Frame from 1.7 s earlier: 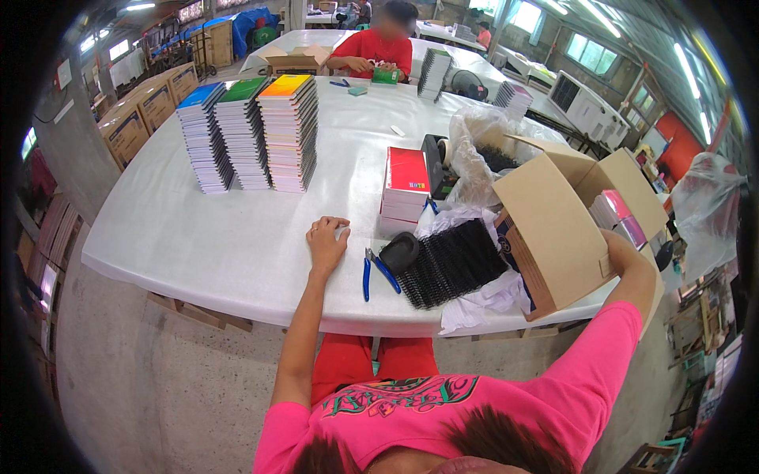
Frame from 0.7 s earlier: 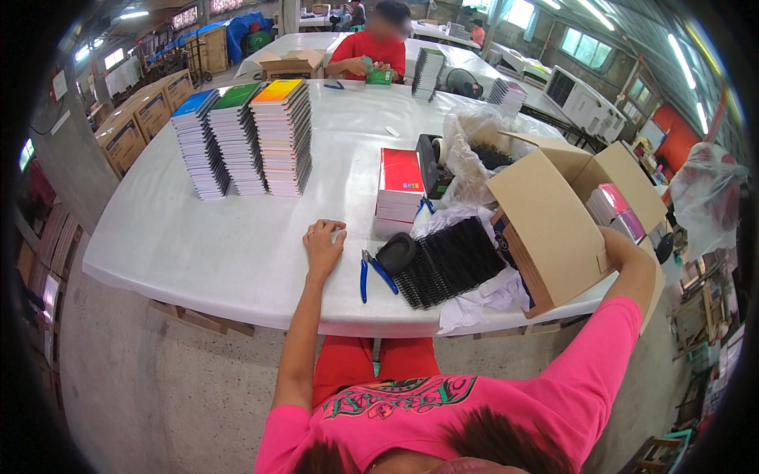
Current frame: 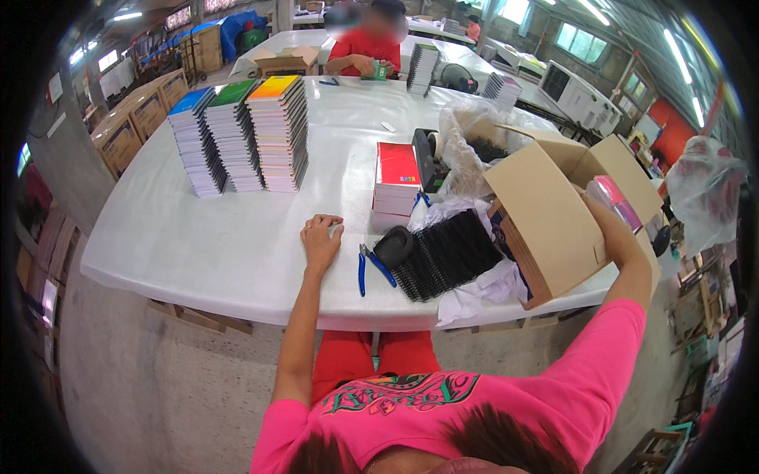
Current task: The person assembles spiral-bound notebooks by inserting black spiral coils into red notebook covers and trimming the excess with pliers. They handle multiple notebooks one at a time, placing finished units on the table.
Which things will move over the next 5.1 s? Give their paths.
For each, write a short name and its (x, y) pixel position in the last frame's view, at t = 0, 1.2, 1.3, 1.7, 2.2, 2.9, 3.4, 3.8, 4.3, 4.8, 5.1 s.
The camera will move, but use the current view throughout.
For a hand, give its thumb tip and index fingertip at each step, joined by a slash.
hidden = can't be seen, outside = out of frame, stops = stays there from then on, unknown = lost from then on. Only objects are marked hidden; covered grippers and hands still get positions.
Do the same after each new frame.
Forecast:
bundle of red unbound notebooks: hidden (357, 155) (333, 180) (306, 238) (307, 234) (357, 154) (404, 142) (403, 148) stops
left hand: (341, 230)/(339, 223) (335, 180)/(323, 143) (329, 192)/(313, 152) (312, 251)/(289, 216) (307, 252)/(291, 226) (355, 155)/(345, 144) (400, 128)/(396, 138) (399, 129)/(389, 142) (318, 190)/(302, 188) (308, 214)/(306, 202) (305, 212)/(307, 205)
right hand: (568, 196)/(562, 214) (339, 142)/(371, 105) (314, 167)/(344, 123) (298, 253)/(301, 203) (311, 254)/(326, 200) (368, 163)/(370, 148) (409, 132)/(407, 138) (408, 136)/(409, 141) (553, 113)/(554, 119) (600, 202)/(602, 199) (604, 207)/(607, 203)

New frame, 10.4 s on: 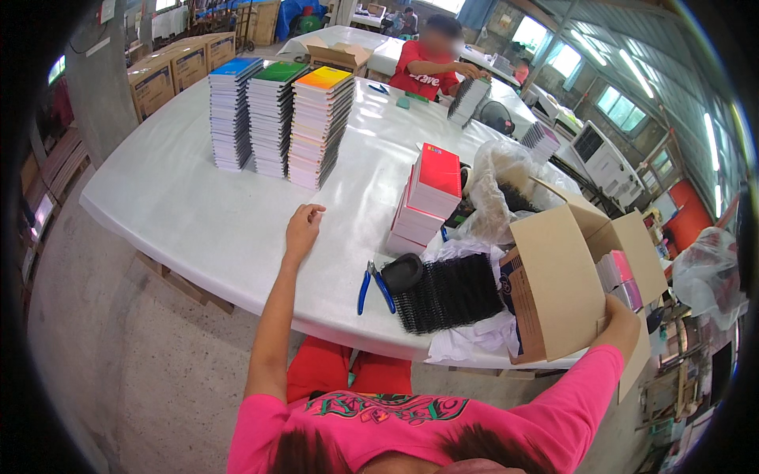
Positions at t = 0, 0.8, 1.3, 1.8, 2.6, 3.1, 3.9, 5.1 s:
left hand: (319, 215)/(322, 210) (321, 215)/(324, 210) (323, 215)/(326, 210) (324, 214)/(326, 209) (322, 214)/(326, 210) (324, 214)/(327, 209) (314, 215)/(320, 209) (304, 183)/(325, 162)
right hand: (610, 294)/(608, 280) (610, 313)/(607, 298) (610, 303)/(604, 297) (608, 304)/(603, 291) (607, 306)/(602, 293) (611, 305)/(605, 297) (566, 255)/(580, 258) (324, 230)/(365, 201)

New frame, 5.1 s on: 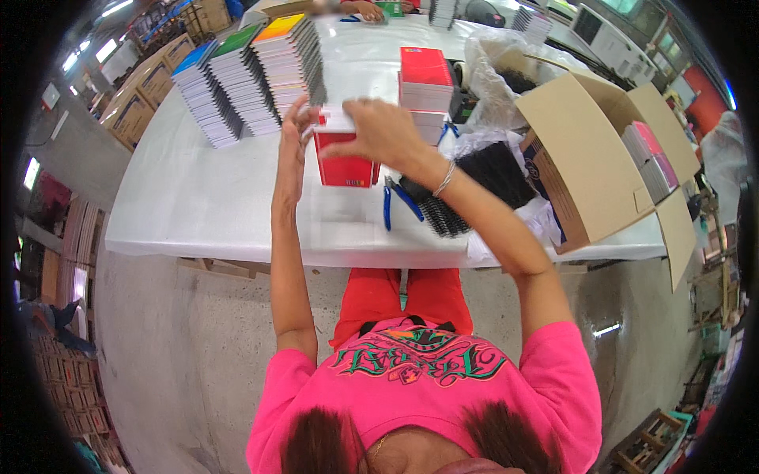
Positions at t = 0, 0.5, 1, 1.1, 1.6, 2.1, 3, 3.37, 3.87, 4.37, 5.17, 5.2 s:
bundle of red unbound notebooks: (346, 148) (334, 174) (334, 175) (331, 172) (331, 179) (416, 43) (427, 52) (429, 53) (421, 50) (432, 68) stops
left hand: (285, 124)/(305, 100) (330, 180)/(306, 153) (334, 188)/(310, 157) (332, 187)/(307, 158) (329, 186)/(311, 161) (409, 29)/(404, 39) (416, 28)/(401, 50) (418, 26)/(404, 48) (398, 24)/(394, 39) (313, 135)/(305, 128) (303, 162)/(305, 152) (303, 162)/(305, 153)
right hand: (323, 160)/(355, 120) (332, 187)/(348, 141) (343, 196)/(354, 142) (341, 194)/(351, 141) (340, 195)/(351, 148) (424, 34)/(417, 39) (433, 31)/(433, 42) (432, 29)/(432, 43) (445, 33)/(446, 37) (599, 160)/(618, 147) (634, 142)/(640, 140) (632, 143)/(637, 142)

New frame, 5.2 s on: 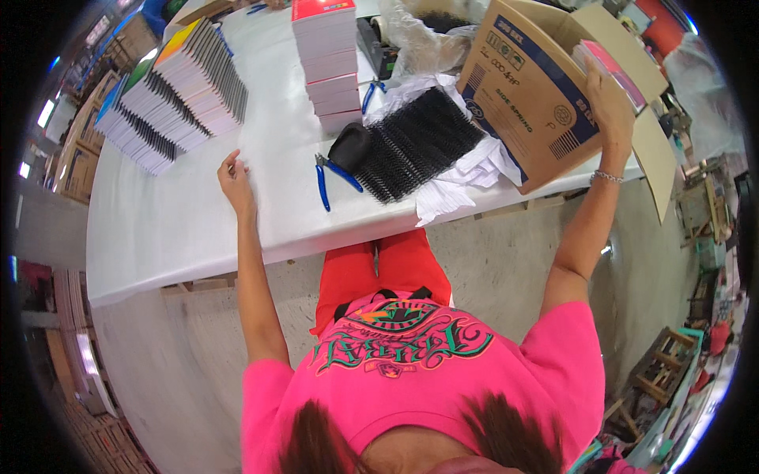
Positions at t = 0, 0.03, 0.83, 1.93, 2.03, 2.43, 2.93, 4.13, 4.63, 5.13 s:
pile of black spiral coils: (417, 145) (417, 145) (423, 139) (437, 125) (437, 125) (437, 121) (436, 126) (427, 128) (421, 132) (404, 134)
small black tray: (350, 146) (350, 146) (350, 146) (387, 123) (389, 121) (396, 118) (389, 119) (409, 101) stops
blue-handled pliers: (331, 177) (331, 177) (336, 176) hidden hidden hidden hidden (363, 158) (309, 175) (358, 158)
crumpled white wrapping: (465, 180) (465, 180) (465, 180) (468, 162) (467, 159) (467, 155) (434, 181) stops
left hand: (237, 162)/(237, 151) (237, 162)/(237, 152) (337, 154)/(320, 139) (393, 141)/(368, 127) (395, 140)/(370, 126) (402, 136)/(376, 122) (391, 141)/(364, 119) (360, 175)/(349, 161) (306, 189)/(298, 176) (353, 165)/(343, 149)
right hand: (589, 63)/(596, 60) (587, 65)/(593, 64) (376, 181)/(371, 139) (407, 152)/(412, 122) (409, 152)/(414, 122) (415, 148)/(421, 117) (390, 119)/(406, 89) (386, 162)/(375, 147) (457, 111)/(452, 92) (421, 115)/(422, 103)

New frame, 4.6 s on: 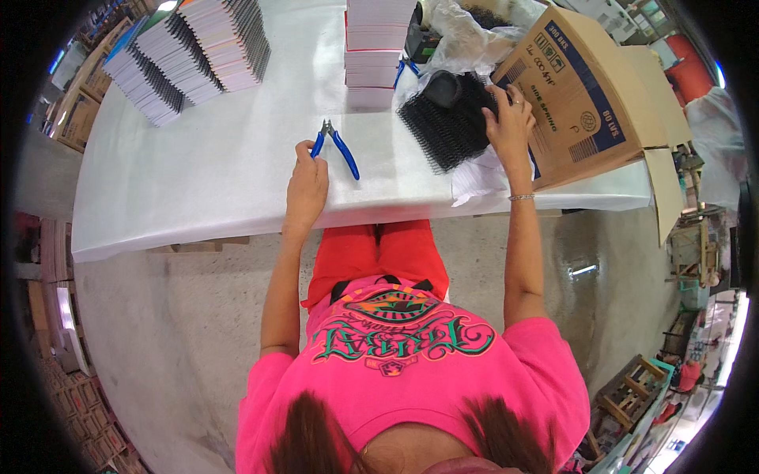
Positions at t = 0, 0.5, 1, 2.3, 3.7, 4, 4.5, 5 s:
single red notebook: hidden hidden hidden outside (322, 175) stops
small black tray: (442, 89) (444, 88) (371, 113) (366, 122) stops
blue-handled pliers: (331, 146) (383, 137) (392, 131) stops
single black spiral coil: hidden hidden hidden hidden (505, 126) (434, 168) (387, 162) (385, 169)
left hand: (321, 160)/(314, 145) (373, 143)/(364, 125) (370, 147)/(351, 123) (327, 111)/(299, 72) (363, 174)/(331, 162) (362, 173)/(331, 162) (363, 174)/(339, 163) (364, 178)/(342, 165)
right hand: (487, 108)/(486, 89) (450, 105)/(453, 94) (387, 136)/(389, 128) (410, 9)/outside (494, 121)/(498, 106) (439, 132)/(445, 106) (382, 167)/(377, 156) (380, 168)/(375, 163)

